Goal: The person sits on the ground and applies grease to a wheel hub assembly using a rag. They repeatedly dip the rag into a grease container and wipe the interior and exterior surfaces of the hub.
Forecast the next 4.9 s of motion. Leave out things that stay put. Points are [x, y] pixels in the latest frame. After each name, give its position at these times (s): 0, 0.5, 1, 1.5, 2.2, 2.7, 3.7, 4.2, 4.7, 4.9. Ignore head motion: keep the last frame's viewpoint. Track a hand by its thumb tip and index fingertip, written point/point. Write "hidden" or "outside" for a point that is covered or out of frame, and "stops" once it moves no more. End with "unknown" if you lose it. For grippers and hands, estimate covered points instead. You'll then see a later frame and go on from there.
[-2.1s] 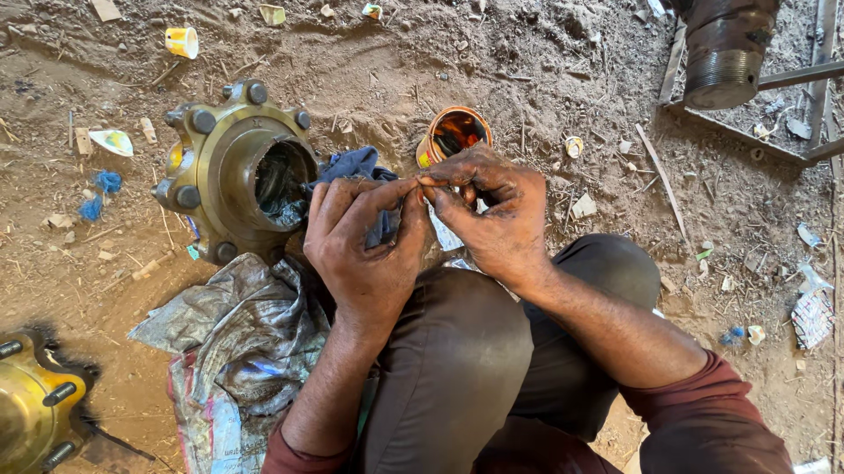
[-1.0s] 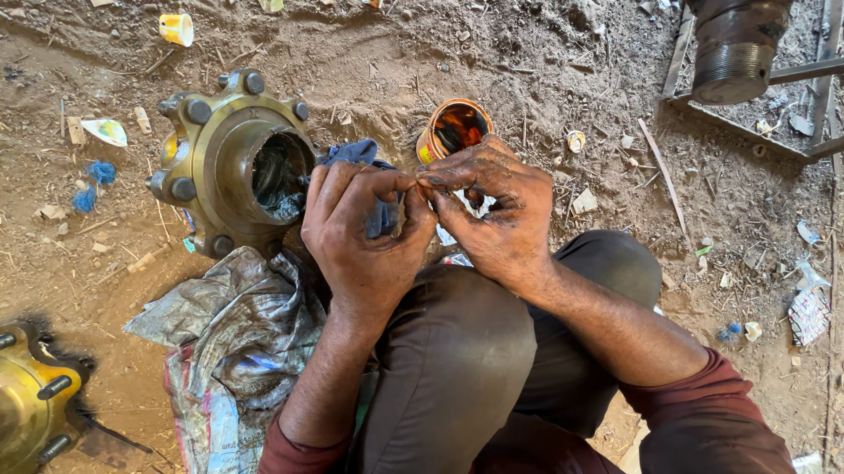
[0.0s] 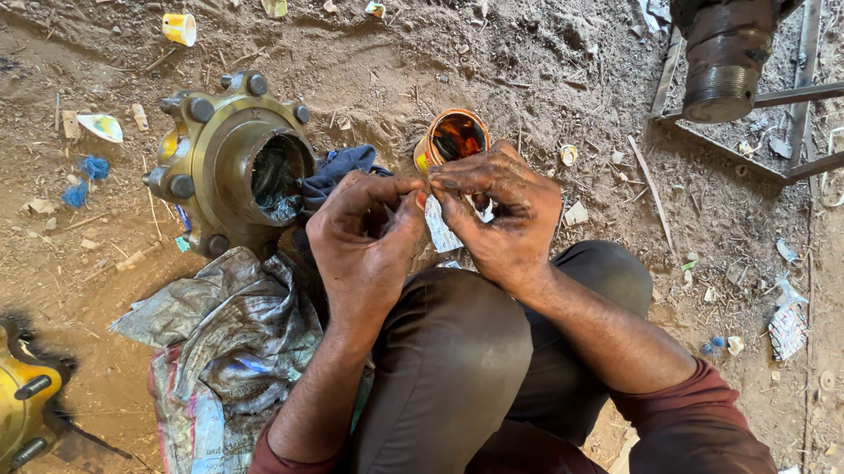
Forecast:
left hand: [418, 199]/[413, 190] [421, 195]/[417, 191] [424, 194]/[417, 194] [423, 200]/[418, 197] [430, 197]/[426, 186] [431, 198]/[424, 188] [429, 199]/[417, 193] [428, 195]/[420, 189] [433, 190]/[424, 176] [432, 189]/[423, 178]
right hand: [442, 193]/[444, 179] [435, 192]/[441, 179] [441, 199]/[443, 185] [437, 204]/[440, 187] [459, 183]/[459, 171] [447, 190]/[450, 177] [437, 192]/[445, 183] [455, 179]/[456, 167] stops

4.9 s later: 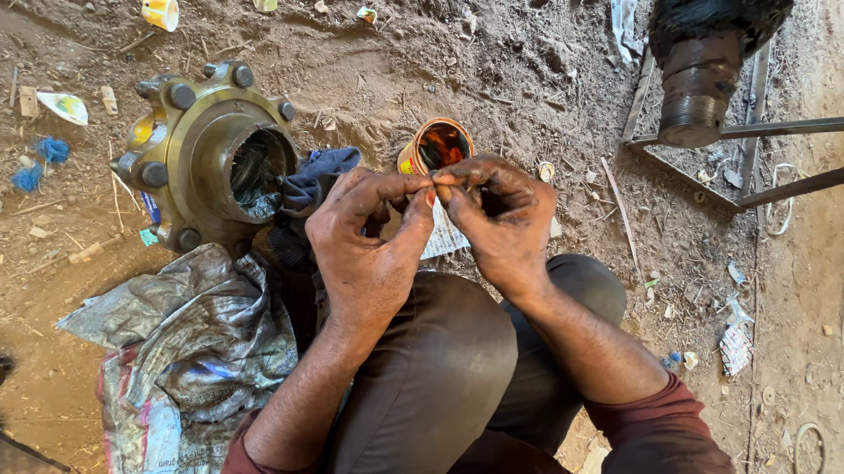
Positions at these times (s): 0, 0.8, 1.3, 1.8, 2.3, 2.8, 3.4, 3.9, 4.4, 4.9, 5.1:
dark blue rag: [313, 182] [313, 182] [313, 182] [313, 182] [340, 206] [359, 224] [364, 215] [381, 207] [423, 280] [465, 214] [474, 210]
left hand: [425, 195]/[418, 183] [424, 198]/[418, 183] [425, 199]/[415, 190] [423, 205]/[410, 199] [390, 204]/[388, 177] [416, 246]/[424, 229] [349, 179]/[373, 142] [405, 136]/[398, 107] [428, 237]/[445, 209] [476, 213]/[499, 187] [487, 207]/[512, 192]
right hand: [448, 191]/[448, 177] [442, 193]/[450, 182] [440, 193]/[447, 185] [438, 198]/[446, 187] [472, 183]/[451, 168] [466, 227]/[447, 212] [582, 151]/[505, 146] [632, 191]/[558, 168] [663, 222]/[587, 197] [636, 210]/[556, 193] [636, 218]/[556, 196]

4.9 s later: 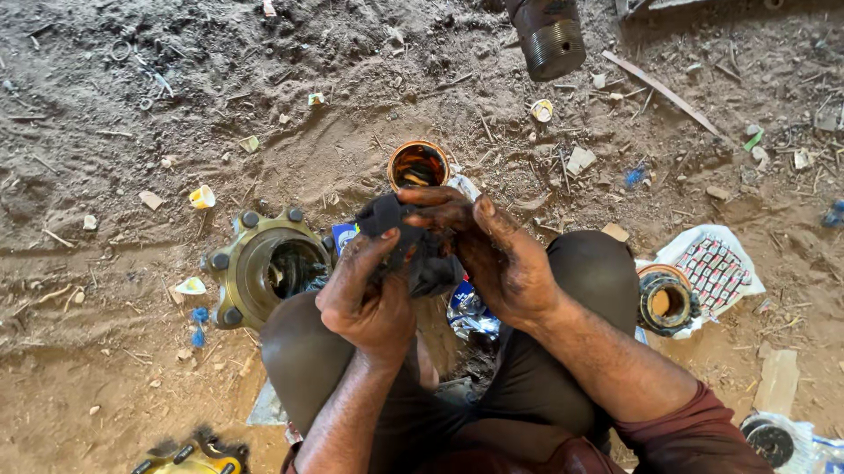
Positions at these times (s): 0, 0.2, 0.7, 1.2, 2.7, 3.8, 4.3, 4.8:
dark blue rag: [406, 248] [408, 245] [417, 247] [420, 249] [463, 304] stops
left hand: [391, 256]/[385, 235] [390, 251]/[388, 239] [380, 276]/[389, 254] [388, 269]/[394, 251] [458, 219]/[458, 212] [485, 211]/[488, 209] [500, 205]/[504, 206] [547, 213]/[546, 213]
right hand: [489, 197]/[420, 220] [487, 208]/[420, 223] [473, 228]/[418, 208] [475, 236]/[420, 227] [495, 223]/[486, 213] [517, 223]/[508, 208] [531, 218]/[519, 205] [583, 233]/[564, 208]

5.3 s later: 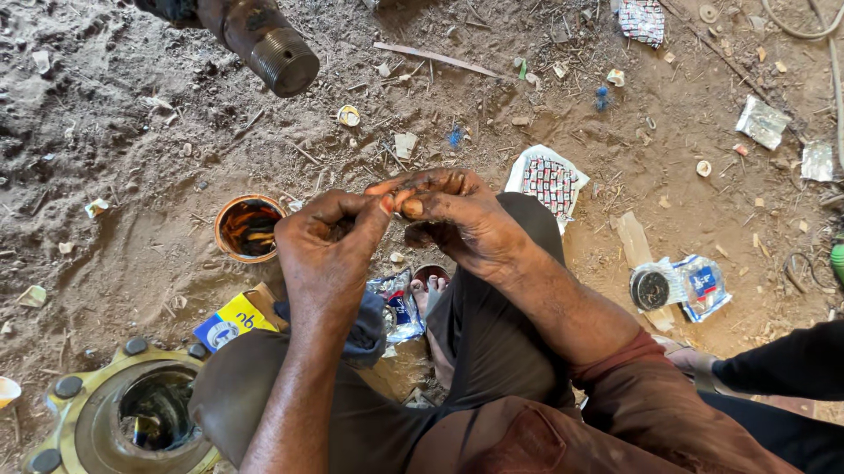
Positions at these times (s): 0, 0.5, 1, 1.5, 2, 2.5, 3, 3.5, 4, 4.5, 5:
left hand: [381, 206]/[382, 213] [378, 204]/[382, 210] [378, 206]/[380, 211] [383, 206]/[381, 196] [380, 211]/[375, 200] [377, 214]/[373, 201] [378, 212]/[373, 201] [378, 215]/[373, 204] [380, 213]/[378, 197] [378, 214]/[375, 201] [353, 209]/[350, 194]
right hand: [419, 207]/[404, 201] [412, 204]/[397, 199] [412, 207]/[389, 194] [408, 201]/[395, 187] [402, 207]/[389, 192] [404, 209]/[391, 195] [403, 208]/[391, 192] [412, 206]/[391, 196] [411, 206]/[399, 201] [410, 209]/[399, 205] [412, 199]/[400, 192]

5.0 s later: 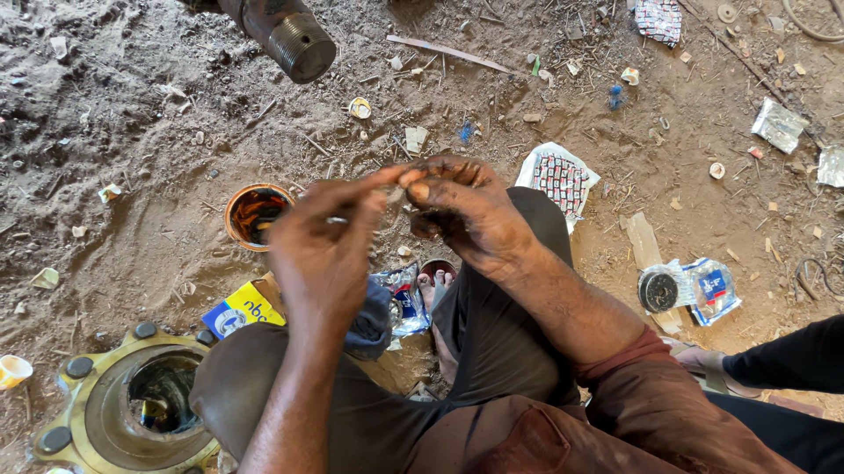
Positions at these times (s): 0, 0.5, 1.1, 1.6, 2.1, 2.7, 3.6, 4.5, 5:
left hand: [368, 194]/[366, 179] [348, 195]/[339, 178] [359, 210]/[353, 186] [361, 213]/[360, 193] [366, 218]/[364, 194] [369, 215]/[365, 192] [359, 208]/[348, 189] [359, 214]/[353, 199] [363, 215]/[353, 200]
right hand: [427, 186]/[415, 179] [424, 185]/[411, 179] [400, 198]/[381, 196] [395, 205]/[381, 199] [399, 207]/[383, 200] [402, 202]/[388, 198] [399, 199]/[388, 190] [385, 207]/[376, 190] [384, 212]/[378, 189]

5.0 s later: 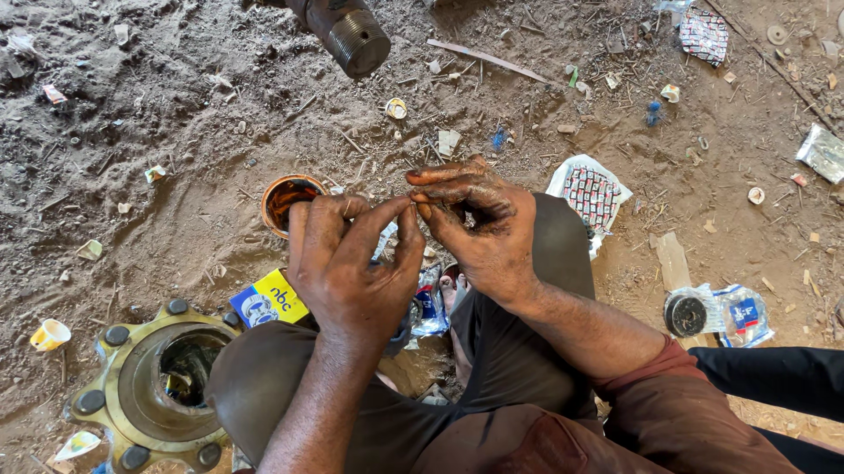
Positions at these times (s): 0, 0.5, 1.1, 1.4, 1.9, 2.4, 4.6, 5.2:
dark blue rag: [398, 337] [398, 337] hidden hidden hidden hidden [264, 353] [259, 338]
left hand: [406, 212]/[399, 197] [402, 212]/[392, 201] [399, 217]/[392, 207] [396, 220]/[389, 210] [399, 214]/[395, 198] [388, 213]/[384, 200] [245, 329]/[237, 313] [260, 327]/[248, 330]
right hand: [424, 211]/[421, 188] [420, 214]/[415, 193] [420, 221]/[415, 203] [424, 215]/[418, 194] [431, 208]/[420, 193] [433, 209]/[412, 201] [368, 229]/[342, 203] [227, 265]/[202, 249]

